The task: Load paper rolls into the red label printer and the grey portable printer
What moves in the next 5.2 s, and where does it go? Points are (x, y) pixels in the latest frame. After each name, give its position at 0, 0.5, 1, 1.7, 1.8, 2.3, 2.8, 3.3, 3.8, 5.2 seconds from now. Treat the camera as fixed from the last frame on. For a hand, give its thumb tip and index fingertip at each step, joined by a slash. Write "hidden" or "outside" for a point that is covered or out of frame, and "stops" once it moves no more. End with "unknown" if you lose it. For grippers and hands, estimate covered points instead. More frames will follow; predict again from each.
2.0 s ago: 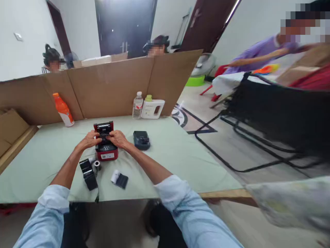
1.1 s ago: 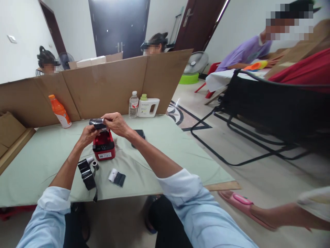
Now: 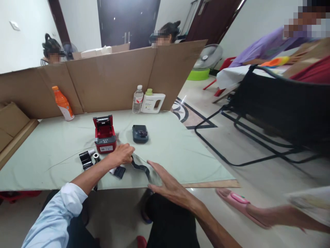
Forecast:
white paper roll with long black tail: (86, 155) (86, 155) (86, 155) (83, 151) (83, 150) (92, 148) (92, 141) (93, 139) (88, 141) (92, 141)
left hand: (129, 156)/(133, 153) (109, 171)/(116, 163) (102, 163)/(113, 153) (80, 155)/(80, 149) (79, 154)/(80, 148) (86, 152)/(89, 145) (92, 156)/(83, 136) (83, 150)/(87, 134) (92, 143)/(96, 138) (97, 142)/(95, 137)
right hand: (151, 183)/(147, 161) (127, 170)/(123, 165) (125, 162)/(124, 163) (105, 161)/(101, 155) (102, 158)/(99, 151) (96, 150)/(93, 146) (99, 143)/(95, 138) (99, 141)/(96, 139) (96, 138)/(92, 128) (90, 147)/(87, 145)

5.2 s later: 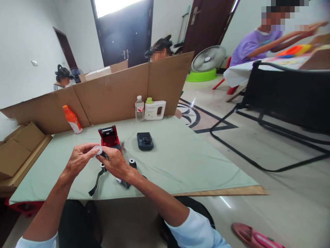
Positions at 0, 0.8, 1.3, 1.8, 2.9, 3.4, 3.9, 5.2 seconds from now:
white paper roll with long black tail: (98, 150) (96, 149) (97, 148) (107, 158) (110, 160) (111, 156) (110, 161) (114, 162)
left hand: (101, 150)/(101, 146) (96, 146)/(93, 139) (99, 155)/(97, 140) (107, 165)/(110, 149) (111, 169)/(117, 149) (114, 164)/(113, 143) (115, 172)/(117, 153) (116, 172)/(118, 151)
right hand: (96, 155)/(94, 154) (96, 153)/(95, 145) (100, 152)/(96, 149) (107, 158)/(104, 163) (110, 158)/(107, 164) (114, 151)/(107, 160) (111, 158)/(109, 167) (117, 159)/(111, 167)

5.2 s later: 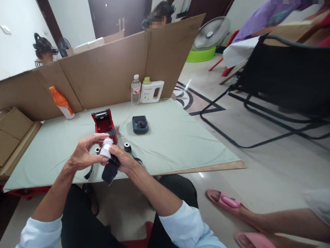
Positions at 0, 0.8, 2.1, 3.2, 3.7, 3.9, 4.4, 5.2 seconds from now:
white paper roll with long black tail: (107, 148) (107, 147) (106, 150) (105, 147) (101, 141) (102, 135) (104, 125) (104, 132)
left hand: (109, 158)/(111, 136) (105, 154)/(107, 133) (110, 161)/(114, 142) (104, 157)/(106, 134) (100, 150)/(106, 138) (99, 142)/(105, 134) (98, 127)/(104, 124) (93, 122)/(95, 118)
right hand: (110, 145)/(104, 153) (111, 146)/(104, 152) (104, 148)/(106, 156) (106, 146)/(103, 151) (103, 142)/(99, 146) (102, 144)/(100, 139) (107, 142)/(102, 141) (102, 153)/(97, 147)

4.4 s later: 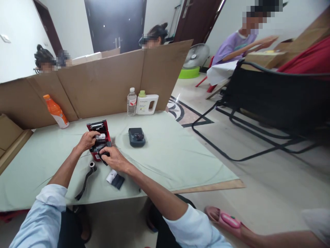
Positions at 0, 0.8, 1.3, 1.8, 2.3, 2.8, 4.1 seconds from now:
red label printer: (101, 141) (101, 141) (99, 147) (98, 148) (99, 147) (99, 148) (63, 146)
white paper roll with long black tail: (100, 137) (100, 145) (100, 145) hidden hidden hidden hidden
left hand: (93, 139)/(101, 136) (89, 134)/(91, 129) (85, 146)/(94, 137) (88, 153)/(95, 144) (89, 155)/(96, 144) (96, 158)/(92, 140) unknown
right hand: (103, 157)/(98, 156) (97, 169)/(92, 161) (102, 170)/(97, 167) (111, 157)/(109, 153) (111, 158)/(107, 152) (108, 160)/(105, 150) (65, 160)/(71, 153)

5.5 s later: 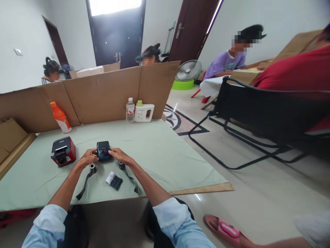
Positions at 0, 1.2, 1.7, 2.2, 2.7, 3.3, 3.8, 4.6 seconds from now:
left hand: (97, 160)/(103, 153) (98, 158)/(100, 153) (99, 151)/(99, 146) stops
right hand: (108, 151)/(107, 154) (112, 158)/(109, 154) (112, 154)/(110, 153) (109, 157)/(110, 148) stops

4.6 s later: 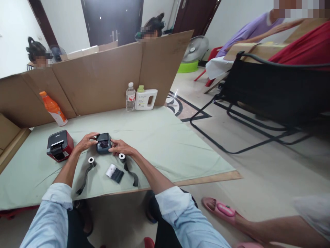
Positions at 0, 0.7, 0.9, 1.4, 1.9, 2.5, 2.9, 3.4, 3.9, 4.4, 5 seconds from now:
white paper roll with short black tail: (111, 171) (111, 171) (111, 171) (111, 171) (111, 171) (110, 167) (110, 163) (105, 154) (104, 150) (98, 156) (101, 137)
small black paper roll: hidden (102, 142) (101, 141) (100, 136) (98, 135) (101, 171) (101, 170) stops
left hand: (99, 142)/(100, 135) (93, 131)/(95, 130) (96, 144)/(102, 139) (102, 141)/(102, 140) (101, 136)/(104, 133) (97, 168)/(102, 170) (97, 170)/(108, 164) (105, 158)/(112, 153) (105, 153)/(102, 148) (101, 156)/(98, 153) (102, 139)/(100, 136)
right hand: (108, 151)/(107, 140) (107, 146)/(104, 137) (106, 144)/(103, 141) (103, 135)/(101, 136) (102, 136)/(100, 134) (110, 177)/(109, 167) (109, 167)/(110, 158) (106, 157)/(108, 151) (109, 159)/(110, 146) (107, 162)/(104, 166) (108, 147)/(105, 146)

